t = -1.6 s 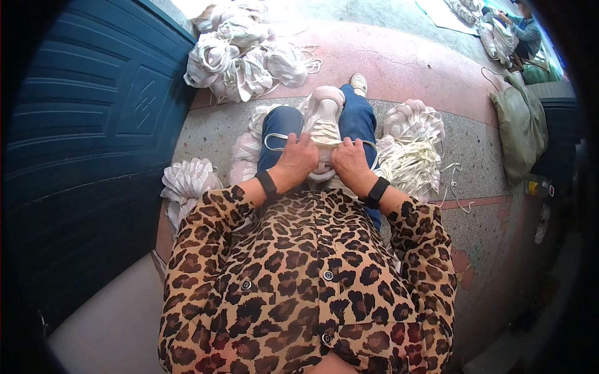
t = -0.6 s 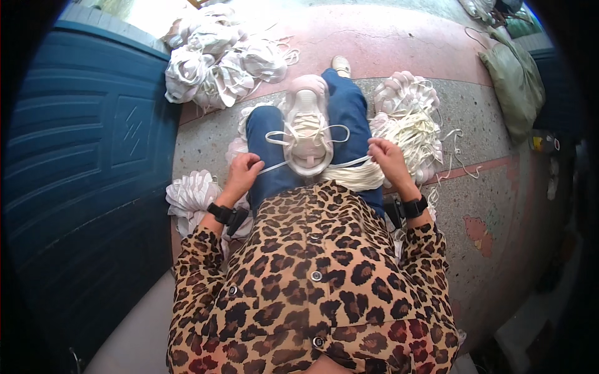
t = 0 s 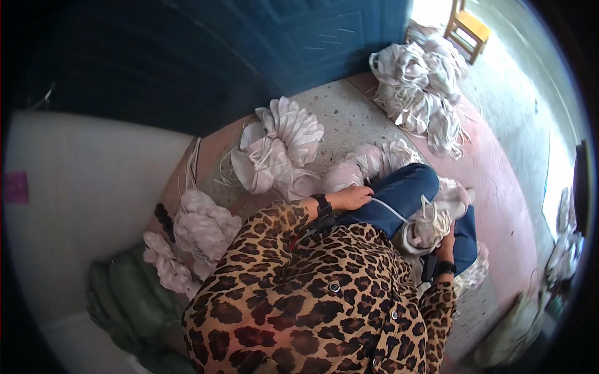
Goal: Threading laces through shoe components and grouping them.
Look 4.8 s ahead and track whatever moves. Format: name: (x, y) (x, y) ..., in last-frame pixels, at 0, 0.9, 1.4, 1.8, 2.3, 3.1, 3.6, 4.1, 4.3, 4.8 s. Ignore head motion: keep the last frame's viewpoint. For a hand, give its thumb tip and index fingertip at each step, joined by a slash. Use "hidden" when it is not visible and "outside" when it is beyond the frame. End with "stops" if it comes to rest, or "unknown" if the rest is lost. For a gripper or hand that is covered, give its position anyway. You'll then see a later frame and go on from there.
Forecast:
laced white and pink shoe upper: (434, 217) (380, 101) (207, 142) (162, 235) (207, 299) (208, 269) (208, 269) hidden hidden hidden
bundle of laced shoe uppers: (367, 164) (443, 134) (283, 89) (164, 196) (184, 271) (184, 240) (184, 240) hidden hidden hidden
strung stack of white and pink shoe uppers: (278, 148) (278, 148) (278, 148) (278, 148) (278, 148) (285, 147) (288, 148) (306, 136) (342, 115) (449, 111)
left hand: (368, 200)/(371, 196) (389, 60)/(387, 64) (168, 94)/(174, 99) (155, 242)/(143, 246) (206, 235)/(206, 239) (299, 168)/(294, 158) (304, 157)/(301, 161) (275, 66)/(269, 72) (295, 28)/(287, 37) outside
right hand: (454, 222)/(441, 218) (518, 139)/(508, 125) (501, 180)/(497, 173) (491, 170)/(487, 170) (480, 177)/(476, 177) (456, 279)/(455, 279) (457, 280)/(455, 282) (476, 270)/(473, 272) (491, 261)/(489, 261) (458, 191)/(462, 182)

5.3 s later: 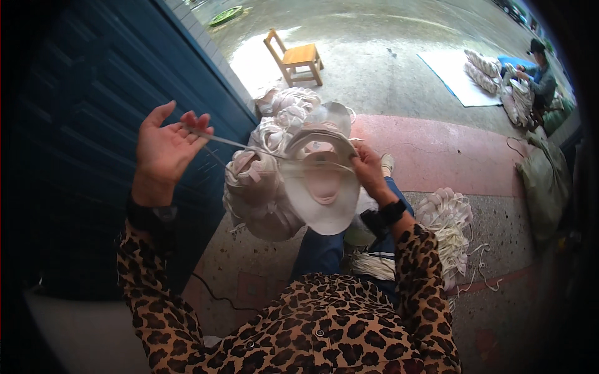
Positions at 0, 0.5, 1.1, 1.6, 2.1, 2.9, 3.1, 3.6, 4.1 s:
strung stack of white and pink shoe uppers: (299, 180) (293, 198) (328, 200) (330, 198) (337, 168) (343, 179) (342, 178) (313, 192) (333, 214)
left hand: (173, 104)/(188, 114) (202, 108)/(217, 119) (232, 112)/(245, 123) (232, 124)/(245, 134) (212, 122)/(224, 127) (272, 211)/(280, 213) (297, 227)/(300, 227) (294, 192)/(308, 200) (316, 219)/(313, 216)
right hand: (351, 157)/(346, 147) (329, 213)/(336, 191) (338, 212)/(347, 192) (363, 195)/(359, 192) (364, 133)/(361, 126) (357, 163)/(348, 150) (365, 191)/(357, 176) (332, 207)/(326, 189) (351, 203)/(351, 190)

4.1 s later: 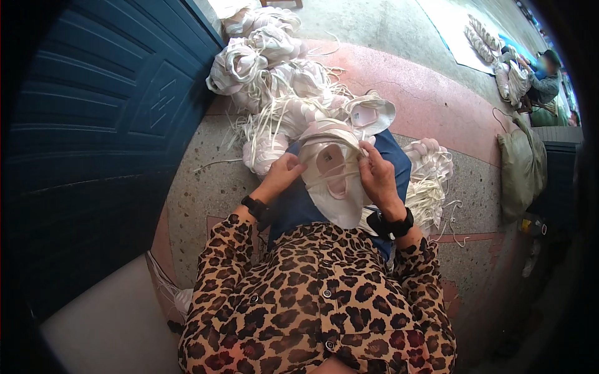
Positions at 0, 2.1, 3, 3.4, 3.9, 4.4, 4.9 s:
strung stack of white and pink shoe uppers: (332, 170) (303, 57) (334, 100) (352, 165) (348, 162) (367, 141) (403, 106)
left hand: (303, 167)/(297, 161) (266, 71)/(270, 71) (339, 131)/(342, 117) (280, 139)/(283, 137) (374, 123)/(371, 116) (390, 79)/(390, 78) unknown
right hand: (358, 160)/(358, 145) (363, 19)/(363, 22) (340, 68)/(356, 63) (361, 162)/(357, 151) (341, 187)/(338, 180) (336, 198)/(332, 187) (377, 109)/(373, 106)

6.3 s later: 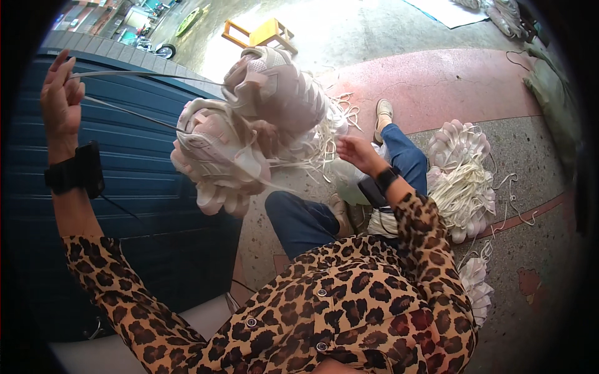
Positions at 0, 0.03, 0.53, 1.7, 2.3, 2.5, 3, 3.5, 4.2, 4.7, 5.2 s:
strung stack of white and pink shoe uppers: (257, 122) (257, 115) (262, 155) (230, 164) (253, 180) (266, 183) (246, 175) (267, 194) (260, 205) (267, 197) (273, 191)
left hand: (74, 63)/(75, 51) (68, 62)/(70, 51) (62, 107)/(60, 99) (175, 208)/(175, 204) (214, 229)/(212, 223) (217, 238)/(216, 231) (193, 190)/(190, 184) (220, 258)/(223, 246) (233, 227)/(245, 224) (236, 219)/(247, 217) (248, 192)/(249, 197)
right hand: (344, 143)/(340, 149) (342, 138)/(336, 143) (333, 131)/(323, 125) (281, 111)/(272, 113) (317, 144)/(308, 144) (344, 158)/(333, 155) (288, 142)/(288, 135) (323, 162)/(322, 155) (273, 170)/(277, 168) (279, 183)/(283, 177) (295, 193)/(298, 186)

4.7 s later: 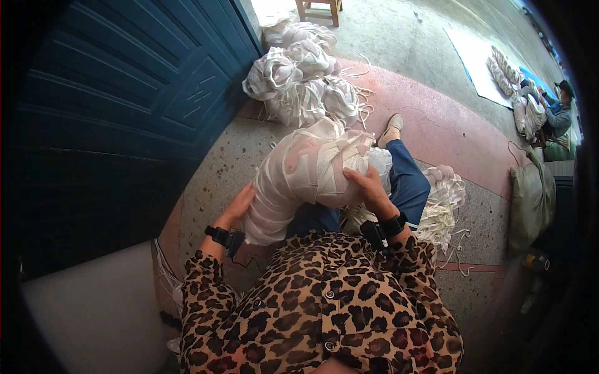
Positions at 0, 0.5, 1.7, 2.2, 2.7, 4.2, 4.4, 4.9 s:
strung stack of white and pink shoe uppers: (309, 176) (320, 172) (320, 169) (312, 174) (325, 170) (307, 173) (303, 172) (311, 171)
left hand: (253, 184)/(260, 183) (286, 160)/(276, 162) (297, 143)/(296, 143) (269, 123)/(267, 137) (317, 151)/(308, 134) (348, 197)/(338, 164) (326, 178)/(316, 153) (317, 169)/(308, 151)
right hand: (347, 174)/(344, 165) (355, 189)/(351, 179) (348, 193)/(348, 184) (347, 194)/(345, 184) (345, 171)/(344, 168) (390, 46)/(377, 35) (386, 40)/(392, 32) (328, 160)/(325, 167)

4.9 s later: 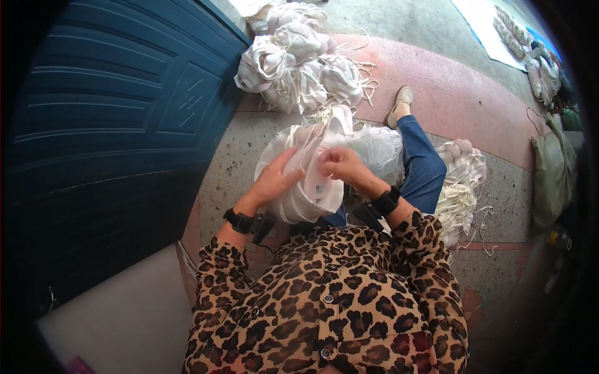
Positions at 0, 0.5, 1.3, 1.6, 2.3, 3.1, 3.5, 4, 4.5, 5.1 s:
strung stack of white and pink shoe uppers: (299, 173) (299, 175) (304, 174) (301, 170) (264, 168) (304, 144) (276, 157) (278, 165) (266, 160) (232, 163)
second stack of white and pink shoe uppers: (331, 120) (331, 120) (331, 120) (331, 120) (331, 120) (331, 120) (331, 120) (325, 136) (326, 123) (326, 165)
left hand: (304, 172)/(295, 150) (312, 176)/(302, 151) (307, 179)/(295, 150) (310, 179)/(298, 149) (224, 165)/(225, 159) (281, 158)/(293, 156) (237, 211)/(249, 194) (243, 231)/(258, 233) (221, 210)/(238, 200) (195, 196)/(211, 190)
right hand: (317, 159)/(316, 166) (321, 153)/(316, 163) (324, 201)/(319, 189) (320, 198)/(315, 190) (351, 190)/(341, 183) (331, 139)/(318, 145) (355, 119)/(350, 119) (336, 137)/(337, 135) (339, 107)/(337, 114) (366, 172)/(357, 171)

